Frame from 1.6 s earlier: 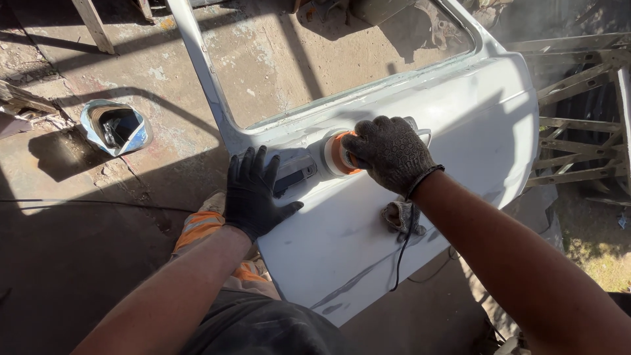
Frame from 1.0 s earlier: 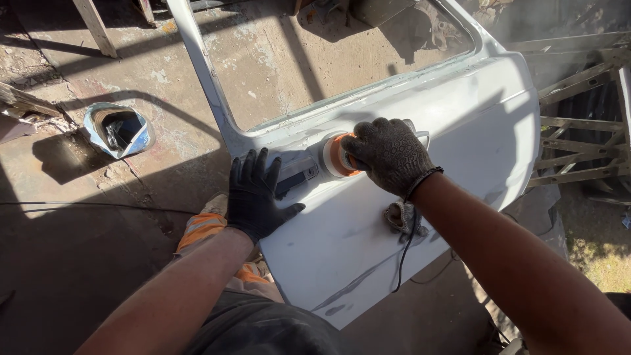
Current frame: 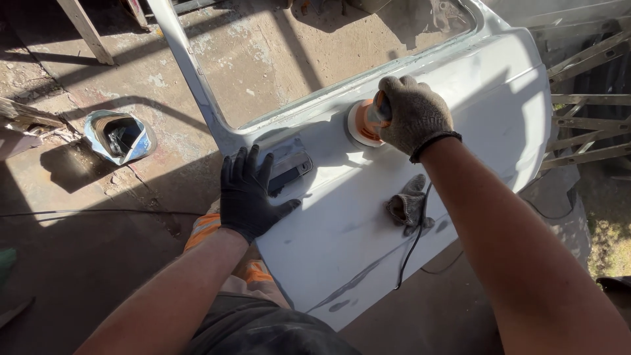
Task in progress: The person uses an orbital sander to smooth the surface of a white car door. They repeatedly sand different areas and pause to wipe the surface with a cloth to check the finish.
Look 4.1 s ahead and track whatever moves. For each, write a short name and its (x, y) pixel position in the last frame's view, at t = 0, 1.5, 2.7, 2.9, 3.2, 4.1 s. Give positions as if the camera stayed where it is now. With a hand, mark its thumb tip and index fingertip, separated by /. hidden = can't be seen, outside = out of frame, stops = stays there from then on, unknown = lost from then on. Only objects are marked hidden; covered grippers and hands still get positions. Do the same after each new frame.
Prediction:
orange and white orbital sander: (373, 120) (328, 132) (356, 122) (338, 126) (365, 119) (338, 130)
right hand: (386, 126)/(385, 92) (330, 138)/(328, 84) (352, 125)/(364, 72) (340, 131)/(349, 76) (363, 119)/(379, 68) (338, 141)/(347, 86)

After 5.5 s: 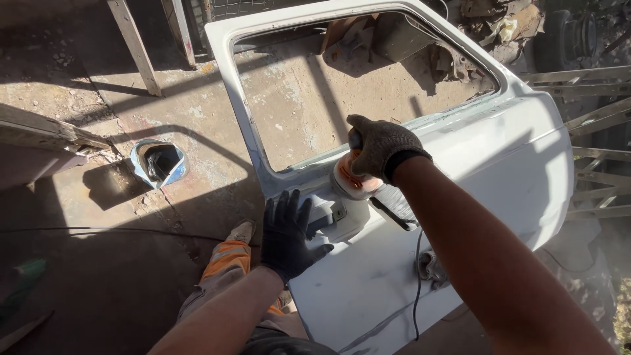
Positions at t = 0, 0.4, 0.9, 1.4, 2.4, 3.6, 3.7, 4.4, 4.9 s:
orange and white orbital sander: (358, 173) (350, 176) (365, 168) (371, 174) (359, 174) (390, 164) (379, 171) (378, 173) (387, 172)
right hand: (355, 167)/(348, 123) (344, 172)/(339, 131) (360, 163)/(357, 125) (367, 163)/(368, 123) (340, 138)/(347, 104) (393, 164)/(401, 115) (383, 176)/(388, 125) (380, 181)/(384, 133) (388, 167)/(404, 126)

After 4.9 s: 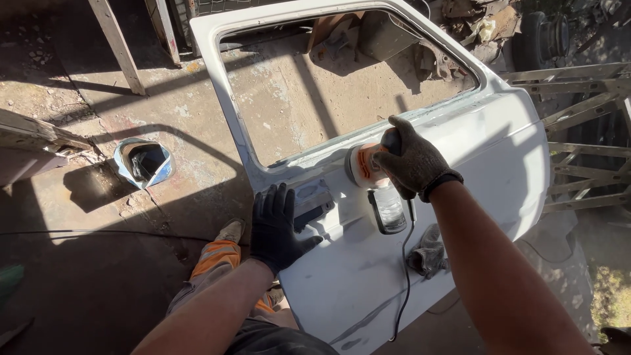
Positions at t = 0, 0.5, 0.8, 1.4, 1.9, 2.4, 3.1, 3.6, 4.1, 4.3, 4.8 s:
orange and white orbital sander: (375, 165) (377, 167) (373, 164) (373, 161) (345, 165) (358, 162) (346, 164) (340, 162) (347, 161) (379, 154) (373, 166)
right hand: (376, 159)/(391, 120) (380, 165)/(387, 122) (372, 163)/(377, 119) (375, 158)/(379, 117) (345, 171)/(341, 128) (361, 165)/(362, 122) (343, 159)/(339, 117) (338, 160)/(333, 129) (348, 162)/(345, 118) (380, 149)/(384, 110) (378, 170)/(387, 127)

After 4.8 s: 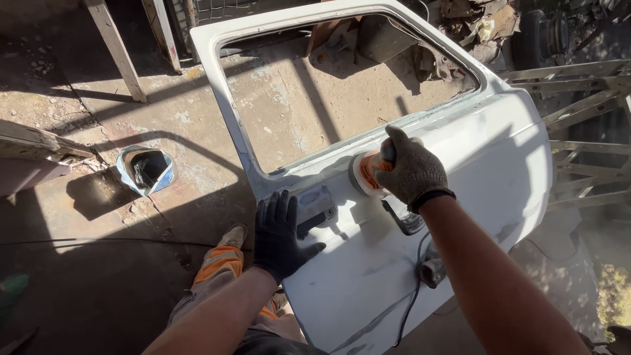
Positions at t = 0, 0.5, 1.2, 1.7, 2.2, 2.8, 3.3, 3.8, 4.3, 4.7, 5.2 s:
orange and white orbital sander: (374, 172) (360, 177) (353, 166) (340, 169) (345, 172) (341, 170) (356, 164) (377, 171) (351, 183) (330, 172) (336, 173)
right hand: (379, 176)/(387, 132) (366, 186)/(366, 141) (356, 169)/(349, 132) (348, 173)/(333, 140) (346, 175)/(339, 135) (337, 166)/(333, 128) (362, 169)/(359, 128) (381, 178)/(389, 130) (365, 194)/(355, 153) (345, 179)/(328, 147) (353, 180)/(336, 149)

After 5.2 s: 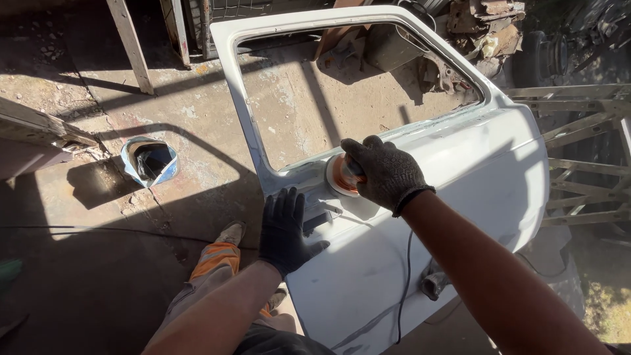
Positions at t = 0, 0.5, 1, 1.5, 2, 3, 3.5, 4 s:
orange and white orbital sander: (346, 174) (358, 180) (359, 184) (364, 190) (364, 189) (366, 190) (356, 180) (359, 183)
right hand: (362, 182)/(348, 150) (375, 190)/(362, 156) (373, 197)/(361, 164) (377, 201)/(370, 167) (376, 202)/(369, 164) (378, 203)/(374, 162) (369, 190)/(358, 151) (370, 194)/(362, 156)

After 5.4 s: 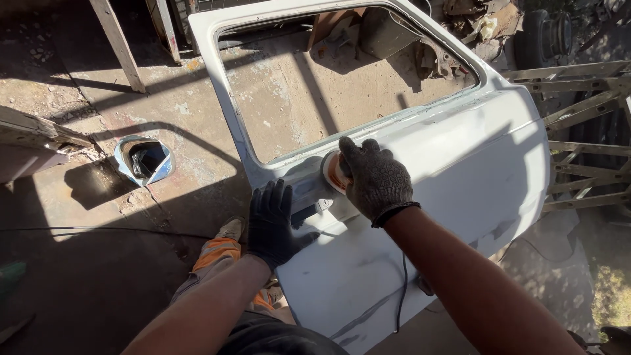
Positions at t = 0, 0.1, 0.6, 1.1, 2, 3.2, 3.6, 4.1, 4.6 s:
orange and white orbital sander: (339, 170) (336, 166) (347, 169) (358, 170) (355, 165) (394, 165) (386, 176) (384, 179) (386, 174)
crumpled grey cloth: (425, 285) (425, 285) (425, 285) (425, 285) (425, 285) (425, 285) (425, 285) (425, 285) (438, 289)
left hand: (317, 236)/(291, 186) (317, 236)/(291, 187) (317, 237)/(292, 187) (319, 234)/(293, 187) (319, 233)/(294, 188) (319, 232)/(296, 185) (316, 233)/(293, 188) (318, 230)/(296, 185) (449, 326)/(466, 317)
right hand: (352, 184)/(343, 146) (348, 178)/(342, 136) (356, 182)/(354, 138) (363, 180)/(366, 139) (359, 168)/(357, 137) (396, 171)/(411, 133) (391, 184)/(396, 155) (387, 186)/(398, 141) (385, 178)/(393, 134)

